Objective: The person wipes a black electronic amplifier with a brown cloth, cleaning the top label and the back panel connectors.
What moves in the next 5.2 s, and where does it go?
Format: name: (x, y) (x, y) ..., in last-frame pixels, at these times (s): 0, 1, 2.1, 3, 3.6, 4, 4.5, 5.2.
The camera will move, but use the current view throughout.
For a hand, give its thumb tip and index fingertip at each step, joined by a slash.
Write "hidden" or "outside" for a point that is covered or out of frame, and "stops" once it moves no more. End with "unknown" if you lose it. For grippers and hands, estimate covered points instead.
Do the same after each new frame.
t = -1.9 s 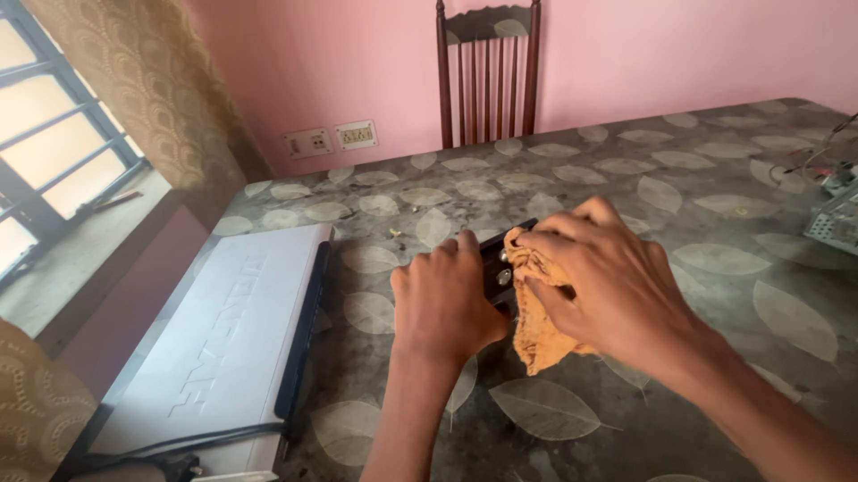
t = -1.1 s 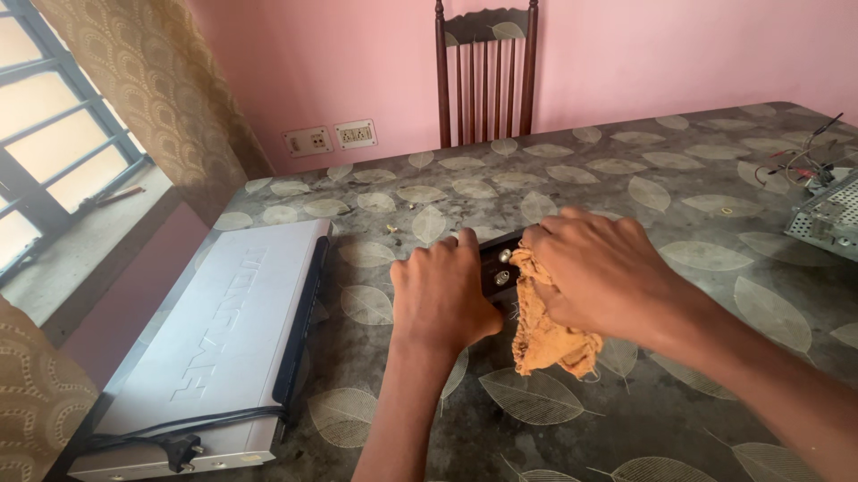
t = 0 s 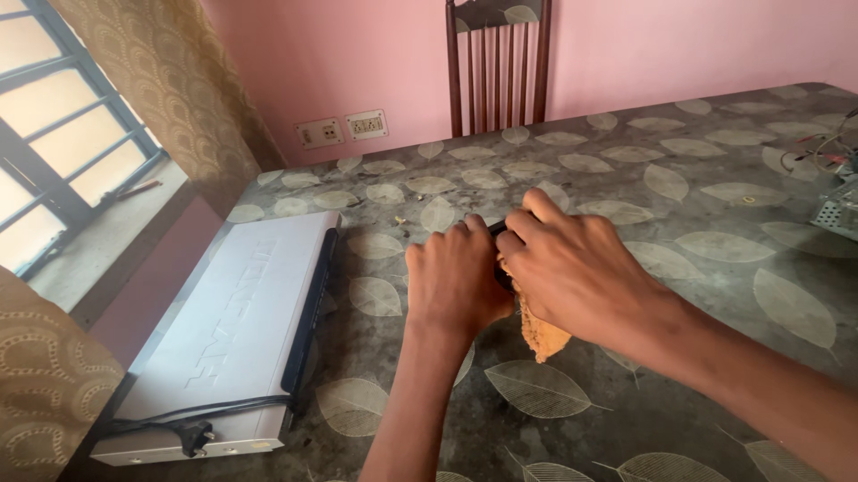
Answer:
black electronic amplifier: (503, 265) (548, 334) (498, 320) (509, 347) (501, 349) (491, 357) (493, 358) (512, 342)
orange-brown cloth: (539, 319) (675, 364) (578, 351) (507, 244) (488, 317) (463, 328) (453, 319) (481, 294)
left hand: (488, 288)/(474, 254) (513, 381)/(504, 328) (518, 366)/(468, 324) (525, 359)/(448, 298) (522, 353)/(445, 293) (504, 337)/(425, 281) (504, 330)/(417, 277) (535, 354)/(429, 279)
right hand: (528, 264)/(528, 251) (633, 280)/(636, 288) (532, 293)/(552, 280) (475, 205)/(484, 191) (505, 295)/(498, 280) (455, 344)/(427, 317) (464, 324)/(438, 317) (474, 314)/(470, 289)

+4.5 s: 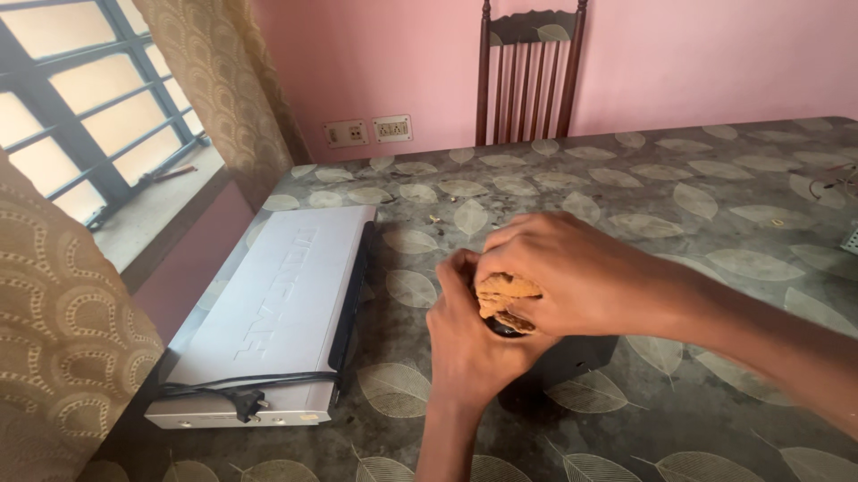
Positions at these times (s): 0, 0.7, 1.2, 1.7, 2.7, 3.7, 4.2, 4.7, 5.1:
black electronic amplifier: (547, 337) (572, 320) (586, 331) (601, 330) (596, 313) (609, 326) stops
orange-brown cloth: (507, 300) (538, 276) (548, 280) (571, 277) (720, 245) (670, 282) (663, 278) (664, 296) (675, 297)
left hand: (558, 311)/(473, 259) (595, 332)/(492, 259) (611, 338)/(507, 253) (617, 343)/(515, 258) (614, 337)/(543, 264) (629, 351)/(559, 274) (630, 349)/(561, 276) stops
right hand: (518, 304)/(491, 297) (532, 295)/(527, 271) (557, 284)/(547, 272) (569, 284)/(562, 270) (737, 216)/(696, 187) (682, 294)/(609, 269) (696, 298)/(625, 271) (682, 289)/(638, 264) (685, 293)/(645, 277)

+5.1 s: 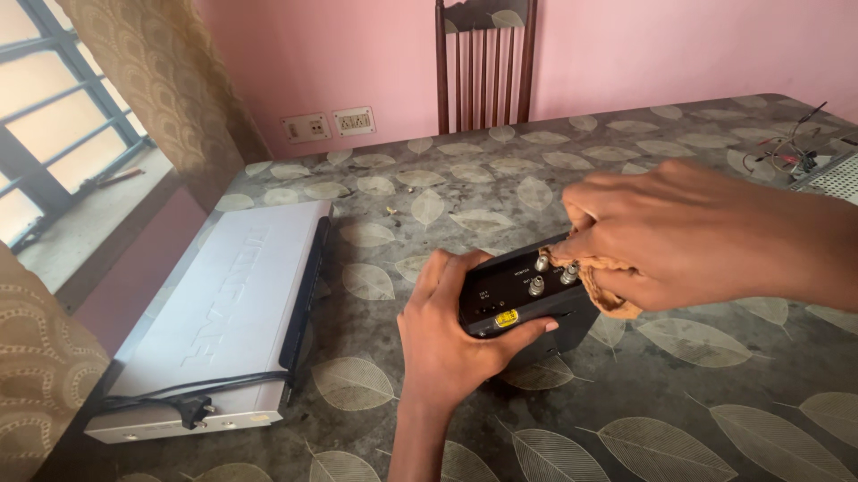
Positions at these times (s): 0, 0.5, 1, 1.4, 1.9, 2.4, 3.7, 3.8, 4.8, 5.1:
black electronic amplifier: (532, 303) (535, 311) (531, 307) (532, 307) (530, 306) (528, 301) (536, 303) (541, 303) (510, 296) (528, 291)
orange-brown cloth: (601, 276) (595, 255) (567, 258) (571, 261) (566, 263) (559, 260) (609, 266) (622, 259) (586, 273) (495, 349)
left hand: (550, 325)/(488, 261) (553, 334)/(496, 272) (553, 328)/(491, 264) (554, 330)/(492, 266) (551, 331)/(490, 265) (548, 323)/(485, 261) (557, 328)/(493, 266) (559, 328)/(495, 266) (463, 272)/(467, 252) (434, 274)/(472, 253)
right hand: (607, 272)/(575, 259) (587, 257)/(532, 246) (588, 279)/(550, 270) (590, 286)/(534, 259) (583, 295)/(538, 268) (619, 277)/(567, 256) (604, 305)/(573, 253) (620, 292)/(588, 252) (568, 262)/(581, 245) (479, 348)/(490, 333)

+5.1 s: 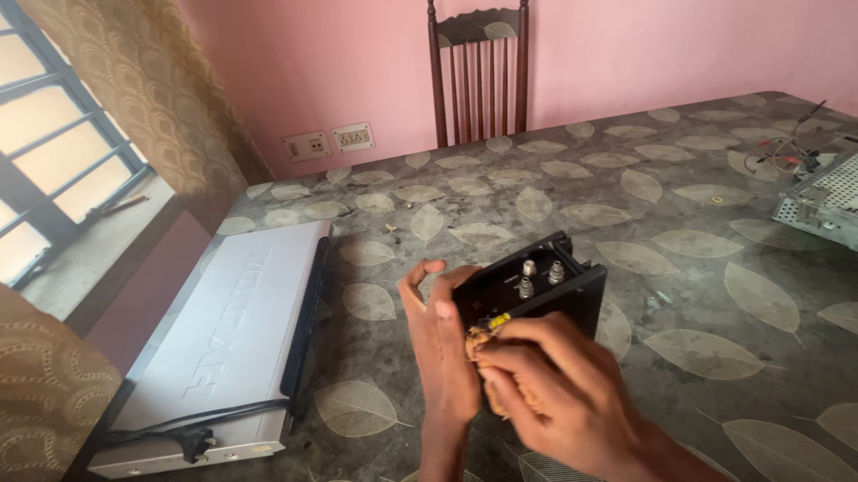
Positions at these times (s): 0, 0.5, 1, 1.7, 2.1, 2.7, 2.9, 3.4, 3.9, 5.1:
black electronic amplifier: (532, 308) (538, 309) (550, 313) (565, 309) (565, 300) (543, 284) (536, 278) (520, 278) (525, 281) (529, 290)
orange-brown cloth: (501, 368) (514, 358) (634, 331) (507, 333) (520, 292) (487, 293) (486, 273) (473, 270) (478, 269) (515, 266)
left hand: (435, 295)/(474, 270) (434, 319)/(474, 289) (486, 324)/(497, 294) (479, 316)/(502, 297) (489, 310)/(507, 294) (455, 298)/(480, 288) (479, 309)/(471, 270) (531, 340)/(468, 273) (521, 315)/(474, 279) (525, 320)/(482, 287)
right hand: (485, 368)/(495, 352) (497, 366)/(501, 345) (622, 300)/(628, 284) (507, 373)/(510, 314) (538, 321)/(529, 277) (517, 324)/(483, 279) (510, 301)/(484, 256) (492, 283)/(481, 245) (527, 282)/(507, 251) (519, 269)/(531, 250)

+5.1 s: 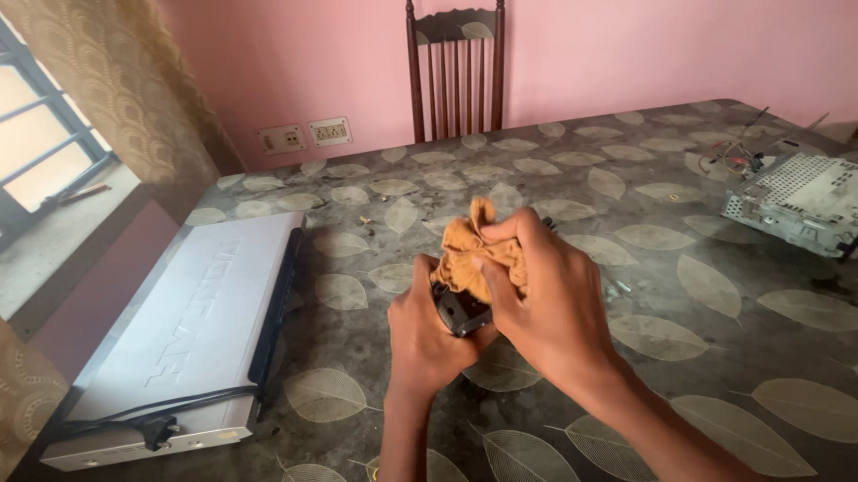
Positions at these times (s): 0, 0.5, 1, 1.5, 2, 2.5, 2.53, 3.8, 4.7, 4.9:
black electronic amplifier: (493, 278) (506, 274) (502, 277) (500, 286) (532, 297) (543, 308) (543, 308) (542, 347) (538, 352) (542, 355)
orange-brown cloth: (480, 254) (451, 265) (623, 212) (578, 280) (603, 338) (587, 377) (589, 377) (610, 451) (598, 467) (624, 462)
left hand: (489, 307)/(449, 275) (495, 303)/(451, 269) (507, 313)/(456, 267) (508, 319)/(458, 271) (521, 337)/(494, 274) (542, 347)/(506, 278) (542, 349)/(507, 279) (534, 419)/(569, 371) (529, 413)/(539, 376) (498, 422)/(492, 361)
right hand: (484, 257)/(495, 239) (482, 280)/(485, 256) (619, 203)/(620, 188) (585, 275)/(565, 246) (614, 299)/(603, 316) (576, 322)/(570, 349) (577, 322)/(571, 349) (606, 402)/(608, 428) (601, 421)/(609, 447) (617, 406)/(635, 446)

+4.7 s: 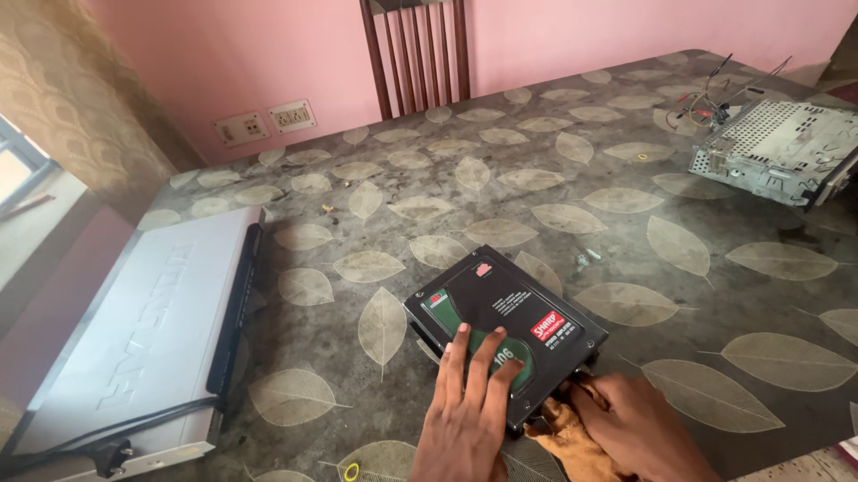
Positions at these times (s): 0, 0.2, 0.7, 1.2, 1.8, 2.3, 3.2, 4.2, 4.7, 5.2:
black electronic amplifier: (507, 332) (510, 335) (502, 321) (476, 320) (486, 324) (484, 322) (489, 320) (491, 318) (484, 320) (491, 318)
orange-brown cloth: (574, 439) (599, 432) (615, 365) (572, 356) (470, 319) (469, 323) (455, 368) (458, 378) (491, 361) (482, 372)
left hand: (499, 395)/(506, 358) (466, 409)/(455, 349) (479, 358)/(479, 396) (427, 350)/(449, 382) (423, 351)/(456, 380) (417, 314)/(444, 354) (424, 319)/(438, 352) (416, 314)/(438, 356) (450, 324)/(445, 362) (449, 322)/(442, 362)
right hand: (574, 394)/(584, 419) (589, 378)/(609, 415) (607, 301)/(601, 315) (590, 325)/(578, 325) (479, 343)/(465, 298) (468, 333)/(466, 296) (463, 380)/(446, 349) (460, 393)/(456, 358) (497, 367)/(494, 332) (492, 381)/(482, 349)

